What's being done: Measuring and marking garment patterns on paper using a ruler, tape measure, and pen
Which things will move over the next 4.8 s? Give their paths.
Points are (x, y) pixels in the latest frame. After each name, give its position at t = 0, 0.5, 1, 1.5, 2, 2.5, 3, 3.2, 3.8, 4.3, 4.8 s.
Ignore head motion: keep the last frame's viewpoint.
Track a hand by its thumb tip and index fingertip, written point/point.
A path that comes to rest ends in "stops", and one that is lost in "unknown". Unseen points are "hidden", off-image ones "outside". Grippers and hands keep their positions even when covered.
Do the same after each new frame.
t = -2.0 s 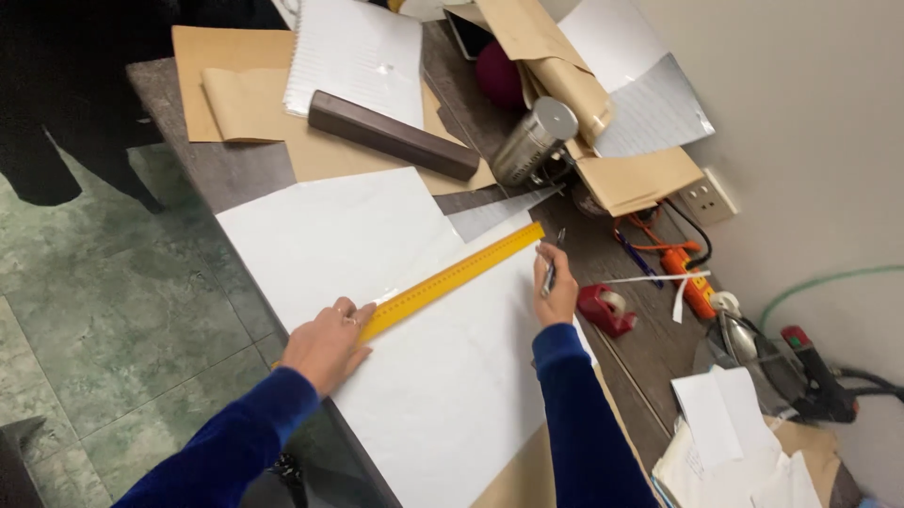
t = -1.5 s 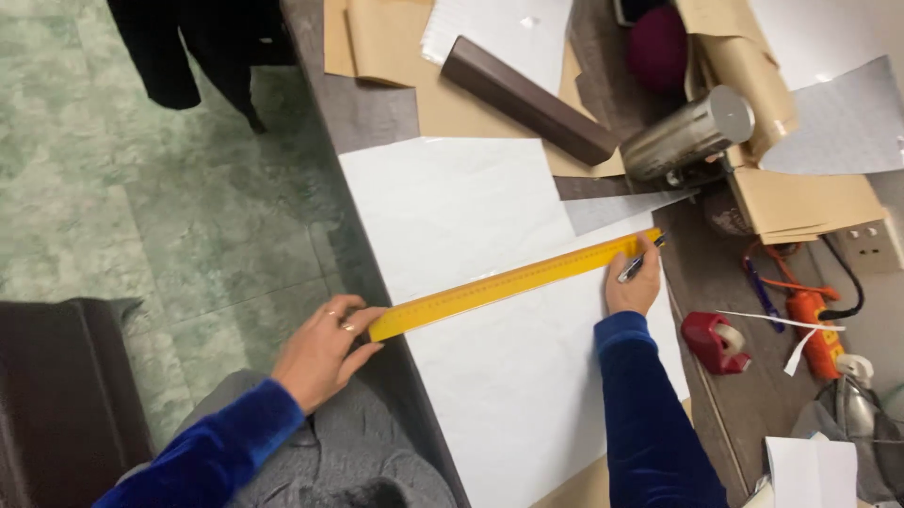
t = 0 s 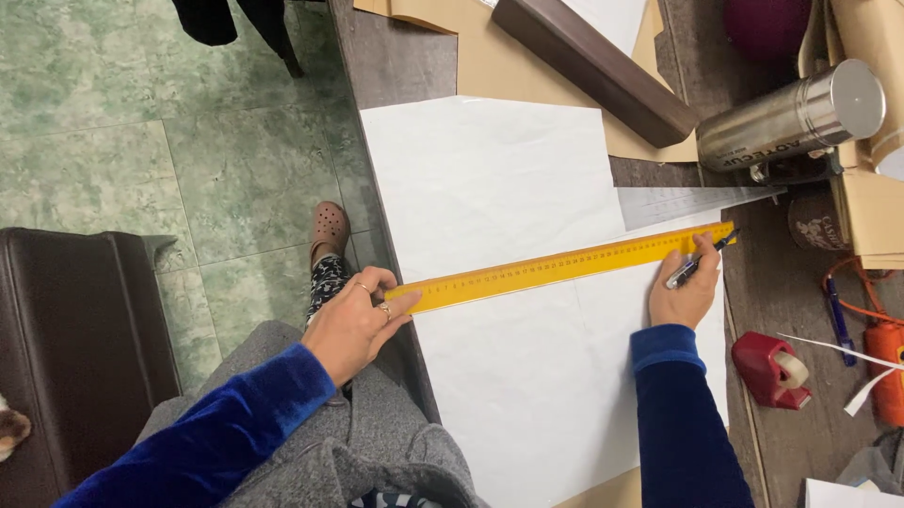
yellow ruler: (561, 267) (562, 266) (550, 268) (544, 268) (545, 266) (544, 269) (543, 269) (544, 267) (546, 268) (559, 267) (558, 266)

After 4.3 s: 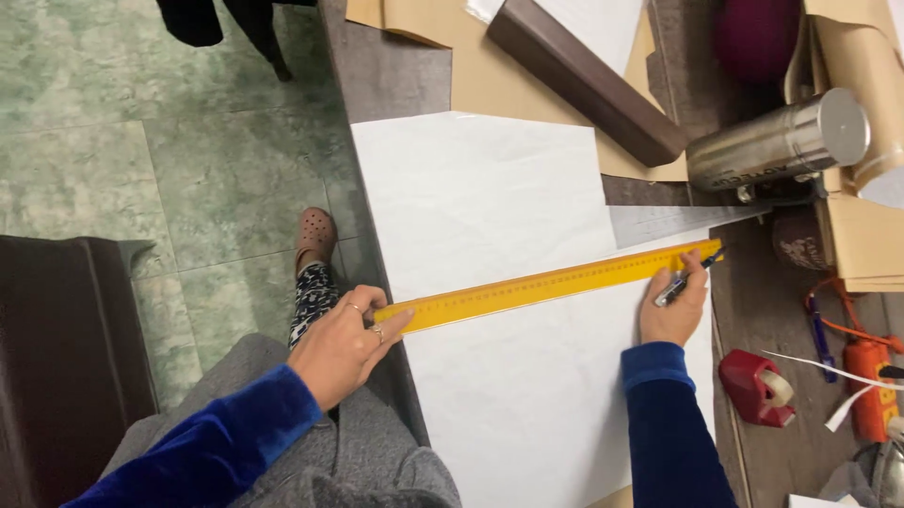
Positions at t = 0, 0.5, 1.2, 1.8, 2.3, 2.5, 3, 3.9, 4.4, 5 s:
black pen: (688, 279) (687, 276) (687, 276) (686, 277) (688, 275) (689, 274) (687, 280) (457, 279) (453, 278) (475, 272)
left hand: (394, 335)/(415, 313) (393, 335)/(411, 313) (392, 335)/(410, 315) (393, 336)/(408, 318) (453, 360)/(454, 341) (497, 348)/(499, 328) (504, 342)/(507, 326) (501, 344)/(507, 356) (503, 343)/(509, 354) (507, 349)/(511, 360)
right hand: (666, 271)/(682, 257) (666, 270)/(681, 258) (666, 270)/(681, 259) (666, 271)/(680, 259) (666, 272)/(682, 255) (666, 271)/(680, 254) (672, 266)/(686, 249) (430, 294)/(424, 283) (425, 296)/(424, 285) (440, 290)/(439, 279)

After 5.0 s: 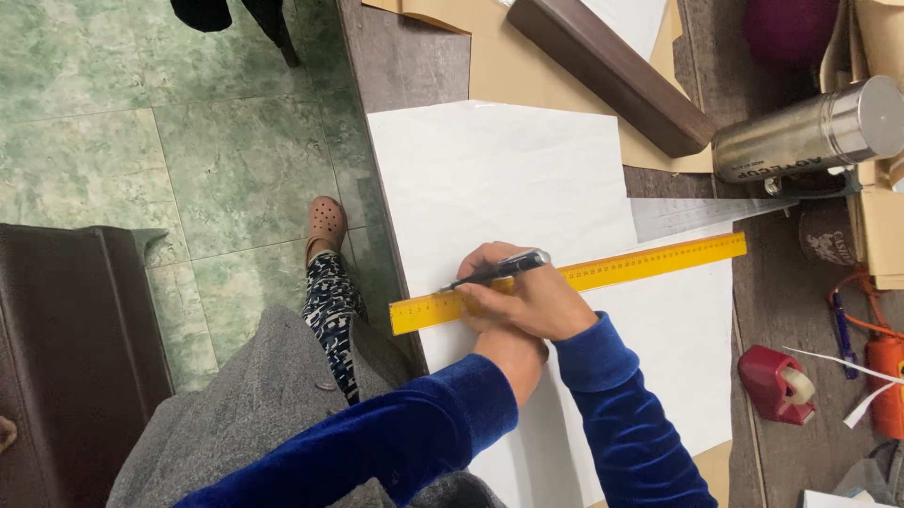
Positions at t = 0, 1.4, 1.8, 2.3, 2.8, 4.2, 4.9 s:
yellow ruler: (569, 279) (571, 279) (564, 282) (546, 286) (544, 287) (546, 286) (554, 285)
black pen: (497, 272) (526, 252) (653, 238) (738, 222) (777, 215) (810, 240) (701, 489)
left hand: (525, 347)/(530, 358) (513, 344)/(520, 350) (512, 346)/(521, 329) (501, 344)/(517, 328) (491, 343)/(507, 328) (486, 342)/(504, 326) (388, 322)/(378, 323)
right hand: (462, 290)/(460, 279) (486, 274)/(487, 268) (609, 249)/(610, 255) (692, 231)/(694, 236) (732, 223)/(731, 227) (778, 226)/(772, 228) (678, 471)/(697, 463)

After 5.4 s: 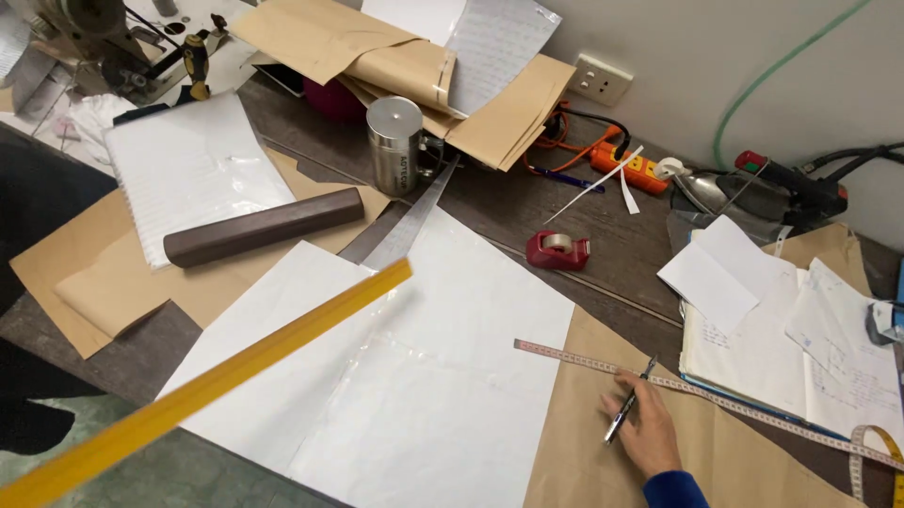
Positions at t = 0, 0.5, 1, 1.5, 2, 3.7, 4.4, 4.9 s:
yellow ruler: (229, 341) (25, 337) (28, 450) (79, 488) outside (302, 401) (263, 182) (308, 171)
black pen: (630, 399) (582, 489) outside outside (220, 498) (507, 506) (470, 272) (465, 251)
white and brown paper pattern piece: (516, 402) (516, 402) (517, 413) (514, 441) (517, 449) stops
long dark wooden block: (264, 227) (264, 227) (264, 227) (264, 227) (264, 227) (502, 204) stops
right hand: (602, 401)/(612, 377) (557, 493)/(572, 464) outside outside (217, 464)/(218, 458) (497, 499)/(495, 499) (468, 244)/(473, 238) (453, 233)/(455, 232)

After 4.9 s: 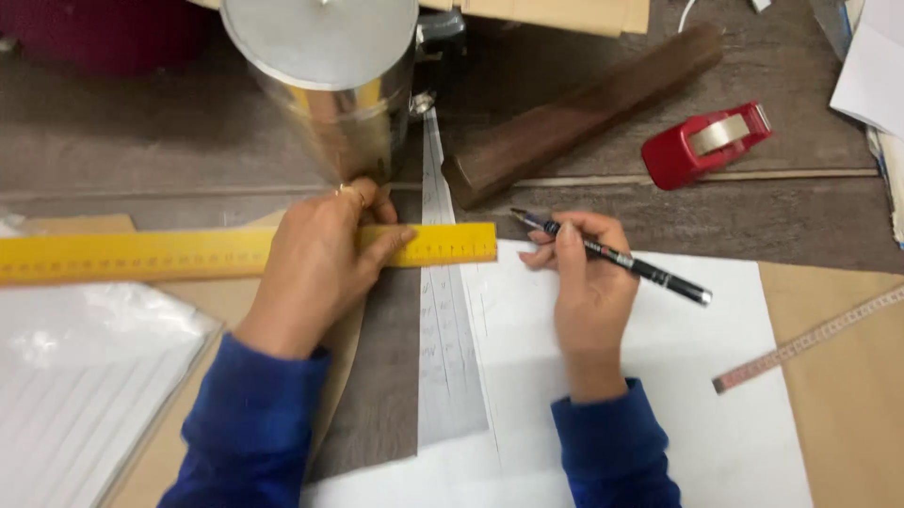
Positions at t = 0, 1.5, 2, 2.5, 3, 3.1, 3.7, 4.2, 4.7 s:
yellow ruler: (184, 254) (234, 254) (237, 253) stops
right hand: (568, 231)/(557, 220) (569, 245)/(567, 240) (569, 247)/(565, 242) (565, 246)/(561, 244) (564, 248)/(558, 246) (564, 247)/(557, 248) (559, 250)/(551, 249) (560, 252)/(549, 250) (568, 251)/(561, 250)

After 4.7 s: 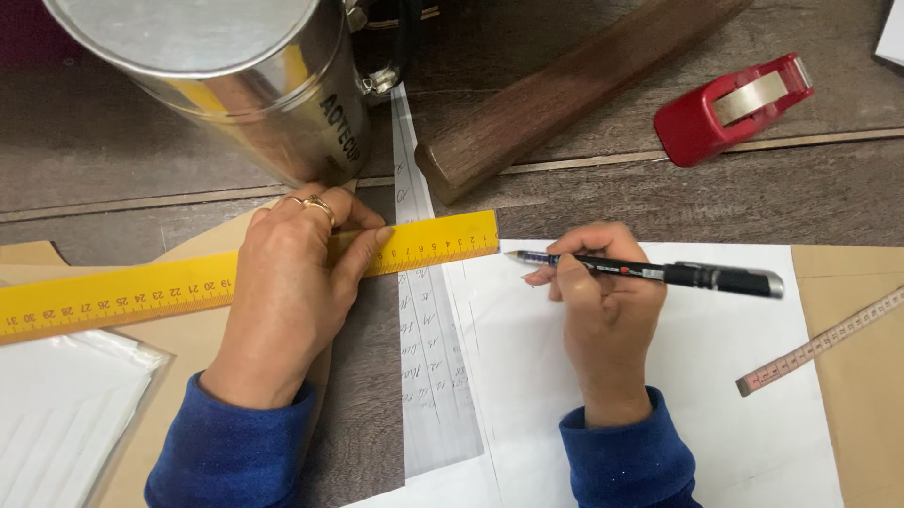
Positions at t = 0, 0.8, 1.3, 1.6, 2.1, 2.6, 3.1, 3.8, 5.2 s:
yellow ruler: (177, 284) outside outside outside outside outside outside outside outside
black pen: (644, 271) (642, 284) (770, 501) (819, 465) (861, 362) outside outside outside (623, 109)
left hand: (381, 235)/(371, 237) (375, 409)/(365, 410) outside outside outside outside outside outside outside
right hand: (569, 256)/(561, 255) (630, 238)/(601, 231) (677, 506)/(687, 449) (713, 460)/(724, 429) (835, 339)/(745, 276) outside outside outside (563, 155)/(554, 160)

